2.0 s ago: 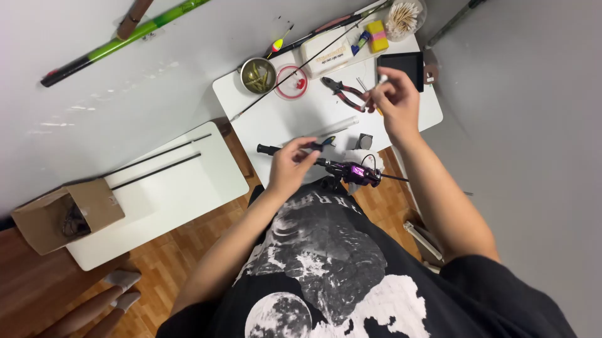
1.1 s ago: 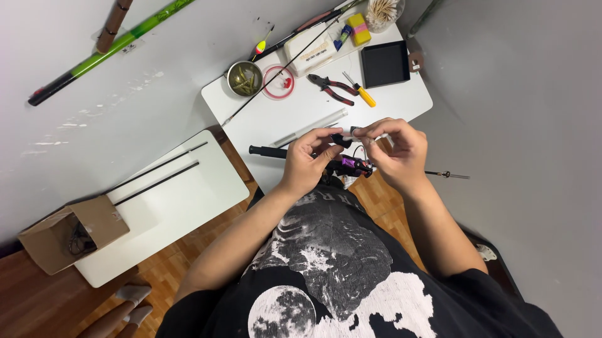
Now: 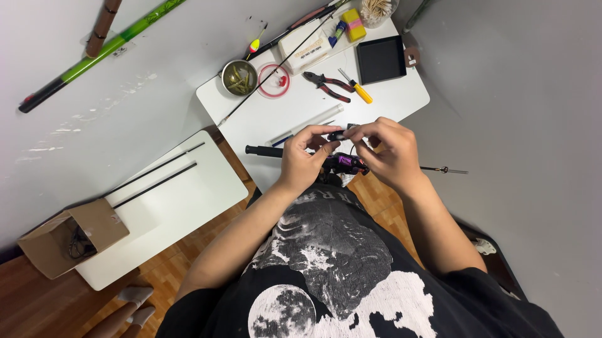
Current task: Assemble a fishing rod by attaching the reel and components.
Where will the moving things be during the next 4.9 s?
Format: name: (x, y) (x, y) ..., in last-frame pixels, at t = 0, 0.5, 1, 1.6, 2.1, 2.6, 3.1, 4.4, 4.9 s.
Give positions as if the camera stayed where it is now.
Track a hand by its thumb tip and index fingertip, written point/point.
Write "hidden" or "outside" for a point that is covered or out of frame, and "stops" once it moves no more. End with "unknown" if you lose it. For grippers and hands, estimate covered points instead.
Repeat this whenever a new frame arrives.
left hand: (337, 143)/(336, 130) (337, 144)/(332, 133) (334, 144)/(328, 135) (336, 146)/(329, 139) (339, 147)/(332, 139) (341, 147)/(332, 143) (338, 150)/(333, 143) (340, 148)/(336, 136) (338, 148)/(337, 136)
right hand: (357, 141)/(357, 137) (356, 140)/(359, 140) (348, 149)/(350, 149) (349, 155)/(350, 150) (354, 153)/(356, 151) (357, 146)/(359, 148) (352, 154)/(354, 153) (360, 144)/(359, 142) (352, 151)/(354, 150)

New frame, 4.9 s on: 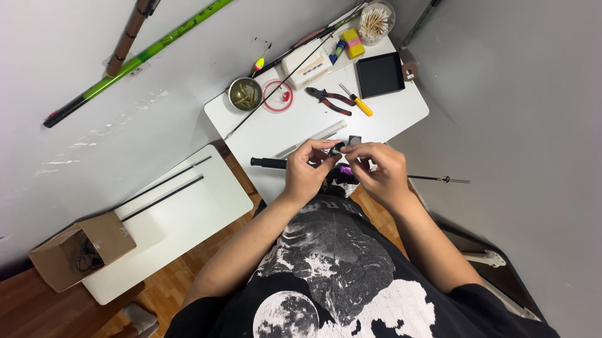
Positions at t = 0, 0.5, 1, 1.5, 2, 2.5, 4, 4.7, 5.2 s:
cotton swab: (343, 152) (345, 150) (345, 153) (345, 150) (345, 152) (367, 146) (356, 150) (352, 146) (344, 153)
right hand: (350, 159)/(352, 157) (352, 157)/(353, 158) (353, 159)/(352, 157) (352, 160)/(354, 159) (354, 157)/(353, 155) (367, 148)/(378, 142) (358, 150)/(364, 149) (359, 149)/(366, 150) (350, 160)/(354, 160)

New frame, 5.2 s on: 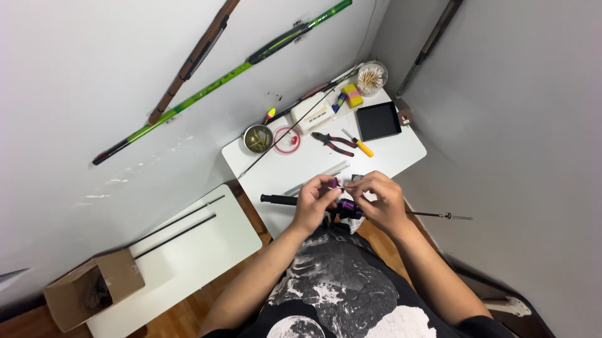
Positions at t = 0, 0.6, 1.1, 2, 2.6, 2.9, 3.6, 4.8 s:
purple and black reel cover: (334, 184) (335, 180) (338, 183) (333, 181) (336, 182) (336, 181) (341, 179) (311, 177)
cotton swab: (346, 187) (347, 189) (347, 188) (345, 181) (348, 181) (344, 184) (350, 183) (373, 151)
left hand: (338, 190)/(338, 183) (335, 187)/(339, 180) (338, 190)/(340, 178) (337, 187)/(333, 176) (337, 190)/(334, 179) (337, 189)/(333, 180) (341, 188)/(344, 177) (308, 182)/(310, 172)
right hand: (352, 193)/(355, 193) (356, 195)/(359, 198) (354, 197)/(359, 200) (353, 187)/(356, 191) (355, 186)/(359, 189) (351, 191)/(355, 193) (356, 188)/(360, 188) (368, 149)/(369, 148)

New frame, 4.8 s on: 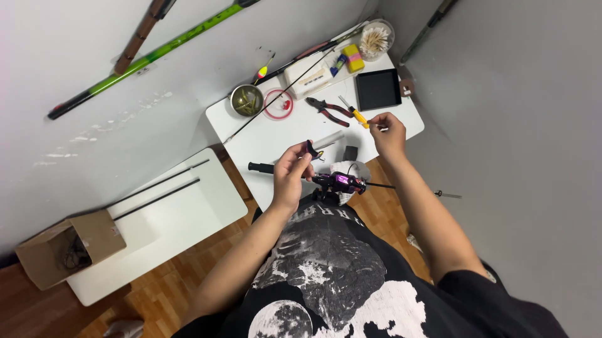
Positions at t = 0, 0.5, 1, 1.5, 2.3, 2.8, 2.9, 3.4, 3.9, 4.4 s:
purple and black reel cover: (312, 150) (283, 157) (275, 162) (276, 162) (283, 161) (310, 165) (310, 168) (317, 178) (322, 179) (324, 181)
cotton swab: (378, 127) (355, 114) hidden hidden hidden (349, 120) stops
left hand: (309, 155)/(311, 145) (283, 164)/(283, 153) (275, 168)/(275, 158) (281, 168)/(278, 157) (288, 167)/(288, 155) (314, 171)/(313, 157) (317, 172)/(320, 162) (317, 183)/(322, 174) (321, 184)/(324, 176) (326, 188)/(325, 178)
right hand: (372, 124)/(373, 123) (354, 117)/(352, 114) (342, 121)/(340, 117) (331, 122)/(334, 120) (332, 115)/(335, 113) (387, 133)/(380, 142) (387, 139)/(381, 148) (387, 151)/(381, 160) (377, 156)/(373, 164) (368, 165)/(367, 171)

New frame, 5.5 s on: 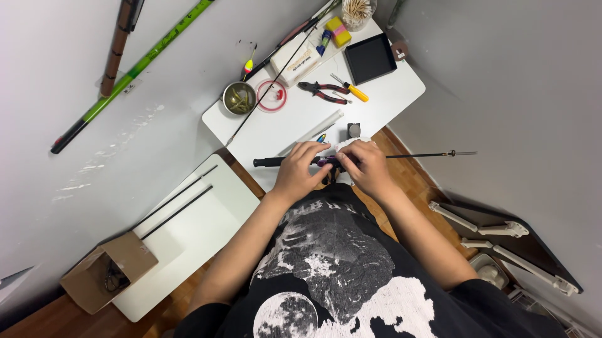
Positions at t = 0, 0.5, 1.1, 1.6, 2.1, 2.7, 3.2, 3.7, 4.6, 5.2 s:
left hand: (330, 167)/(328, 146) (322, 166)/(321, 159) (308, 162)/(310, 155) (312, 165)/(315, 160) (313, 164)/(315, 161) (313, 166)/(313, 160) (314, 167)/(313, 162) stops
right hand: (338, 157)/(341, 155) (324, 163)/(328, 161) (324, 169)/(324, 155) (324, 170)/(325, 158) stops

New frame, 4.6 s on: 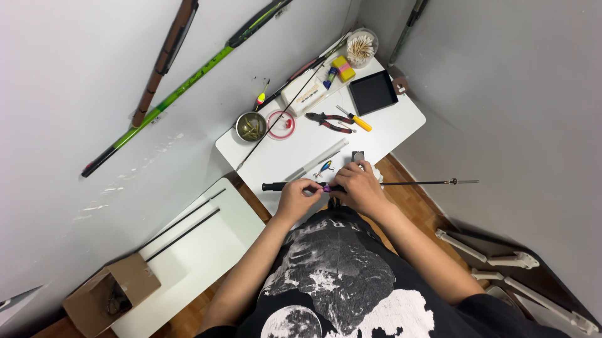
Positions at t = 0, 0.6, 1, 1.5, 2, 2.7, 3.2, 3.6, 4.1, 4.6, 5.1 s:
yellow-handled screwdriver: (358, 121) (358, 121) (358, 121) (358, 121) (358, 121) (358, 121) (355, 113) (355, 113) (343, 140) (278, 166) (267, 177)
right hand: (334, 196)/(333, 185) (333, 196)/(334, 185) (334, 196)/(335, 186) (334, 196)/(335, 185) (332, 196)/(335, 186) (369, 132)/(378, 122) (371, 123)/(377, 120) (378, 109)/(381, 108) (384, 113)/(373, 111) (309, 156)/(297, 135) (287, 177)/(273, 155)

